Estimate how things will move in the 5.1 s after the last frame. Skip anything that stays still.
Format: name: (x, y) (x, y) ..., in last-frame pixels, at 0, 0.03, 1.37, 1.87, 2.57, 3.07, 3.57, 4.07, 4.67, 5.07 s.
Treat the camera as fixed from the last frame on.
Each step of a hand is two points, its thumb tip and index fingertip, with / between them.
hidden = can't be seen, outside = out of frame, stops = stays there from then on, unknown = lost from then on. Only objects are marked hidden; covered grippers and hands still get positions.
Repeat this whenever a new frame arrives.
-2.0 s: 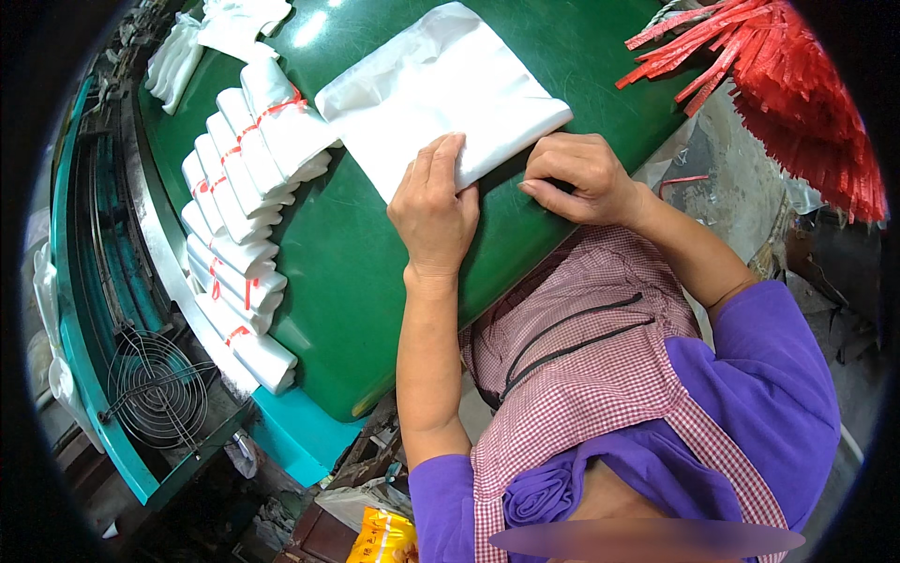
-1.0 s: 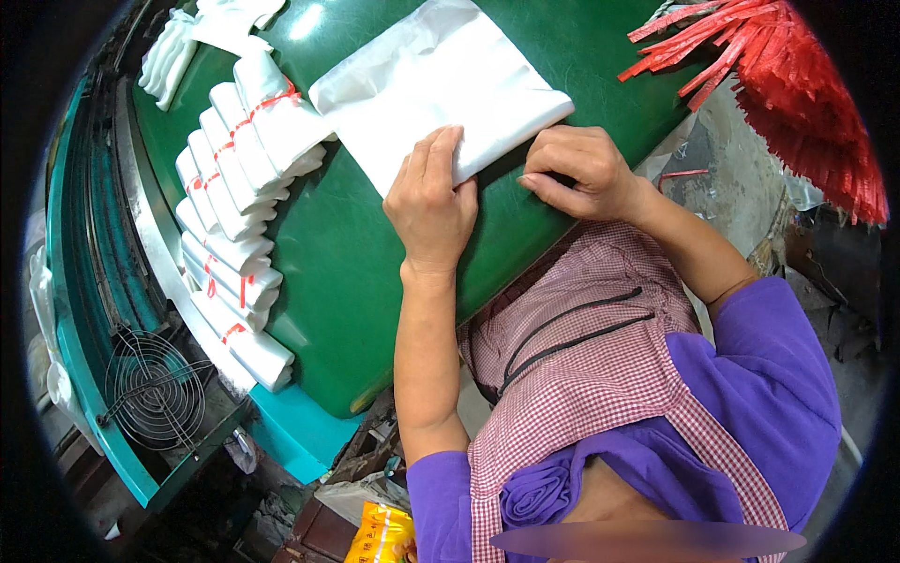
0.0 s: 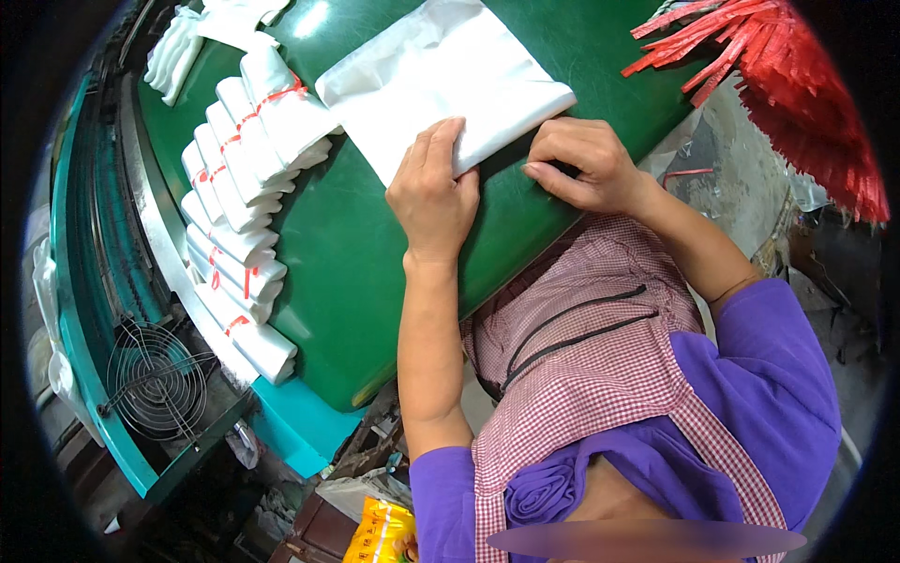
folded stack of white plastic bags: (443, 87) (442, 87) (443, 83) (439, 80) (494, 176) (489, 188) (491, 206) (507, 223) (437, 297) (448, 244)
red plastic tie strip: hidden hidden hidden hidden hidden hidden hidden hidden (536, 159) (423, 157)
left hand: (454, 162)/(459, 120) (454, 161)/(459, 121) (460, 160)/(460, 123) (460, 156)/(463, 117) (479, 243)/(486, 212) (452, 232)/(469, 204) (442, 224)/(434, 210) (503, 230)/(491, 198) (437, 308)/(429, 255) (451, 232)/(435, 184)
right hand: (530, 171)/(541, 163) (529, 171)/(540, 163) (527, 164)/(538, 159) (524, 151)/(531, 145) (536, 161)/(498, 129) (551, 188)/(516, 180) (526, 186)/(532, 162) (704, 99)/(696, 95) (538, 305)/(530, 295) (461, 218)/(457, 236)

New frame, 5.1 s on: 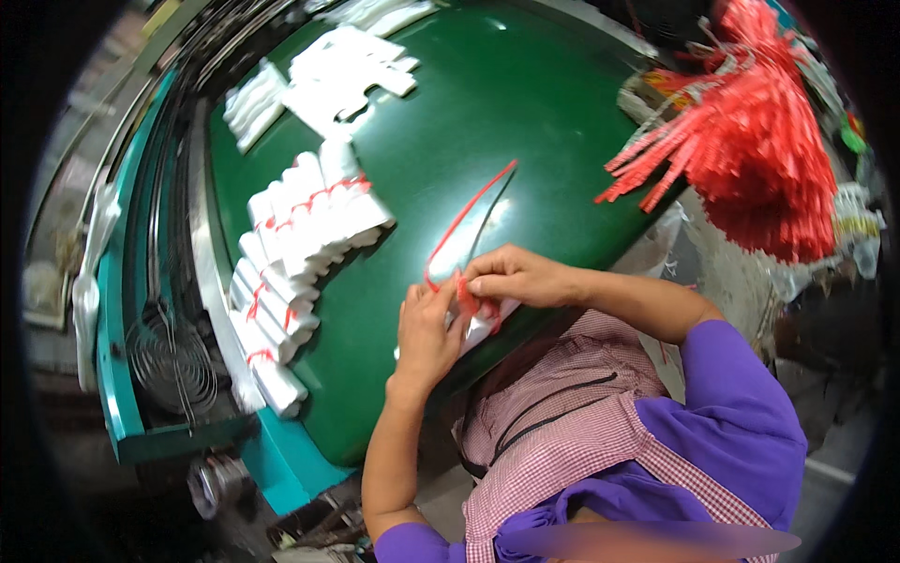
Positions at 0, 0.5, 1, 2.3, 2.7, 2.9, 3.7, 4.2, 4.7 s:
folded stack of white plastic bags: (461, 321) (471, 306) (463, 307) (449, 302) (396, 165) (377, 188) (405, 214) (398, 233) (368, 224)
red plastic tie strip: (453, 253) (424, 281) (430, 288) (406, 312) (380, 163) (349, 190) (383, 216) hidden hidden
bunch of white bag bundles tied in red: (292, 251) (292, 251) (292, 251) (294, 251) (322, 238) (324, 256) (344, 283) (339, 293) (338, 307)
left hand: (463, 317)/(457, 277) (461, 300)/(460, 296) (449, 303)/(443, 305) (301, 239)/(283, 237) (326, 207)/(284, 211) (337, 230)/(293, 223) (299, 318)/(292, 311) (294, 345)/(256, 338) (301, 342)/(267, 352)
right hand: (475, 297)/(470, 313) (484, 331)/(478, 324) (487, 297)/(474, 298) (480, 305)/(421, 296) (365, 182)/(381, 130) (339, 216)/(336, 154) (381, 232)/(363, 171) (377, 254)/(369, 184) (352, 269)/(323, 211)

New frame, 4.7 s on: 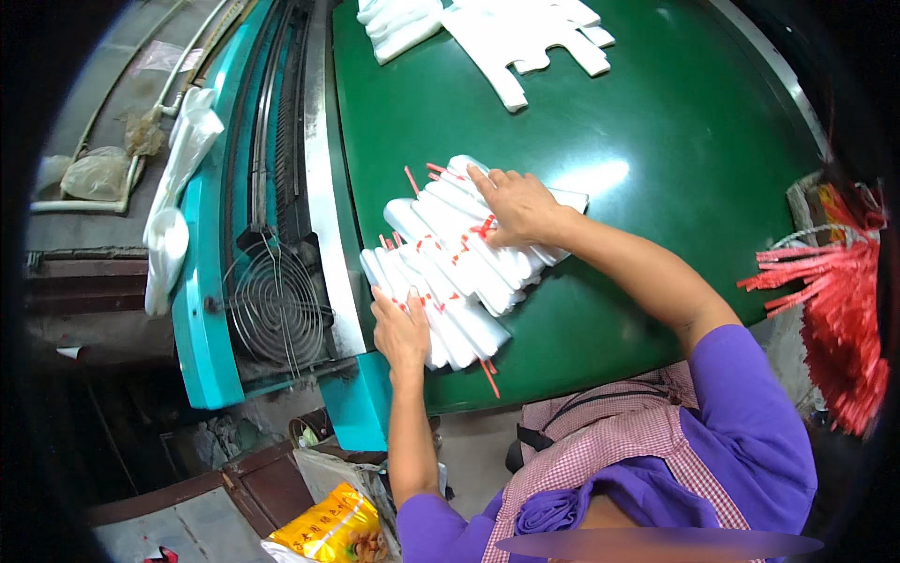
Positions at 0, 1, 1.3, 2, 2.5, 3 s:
folded stack of white plastic bags: (523, 200) (504, 161) (481, 170) (479, 156) (486, 170) (616, 286)
red plastic tie strip: hidden (501, 162) (476, 170) (474, 154) hidden hidden
bunch of white bag bundles tied in red: (457, 260) (513, 264) (507, 266) (517, 265) (522, 279) (539, 313)
left hand: (415, 293)/(372, 289) (391, 239)/(399, 224) (413, 213)/(425, 202) (449, 342)/(444, 314) (521, 407)/(531, 409) (500, 337)/(450, 297)
right hand: (493, 240)/(476, 167) (549, 165)/(551, 132) (531, 179)/(551, 151) (583, 299)/(604, 245) (469, 216)/(446, 166) (598, 287)/(618, 197)

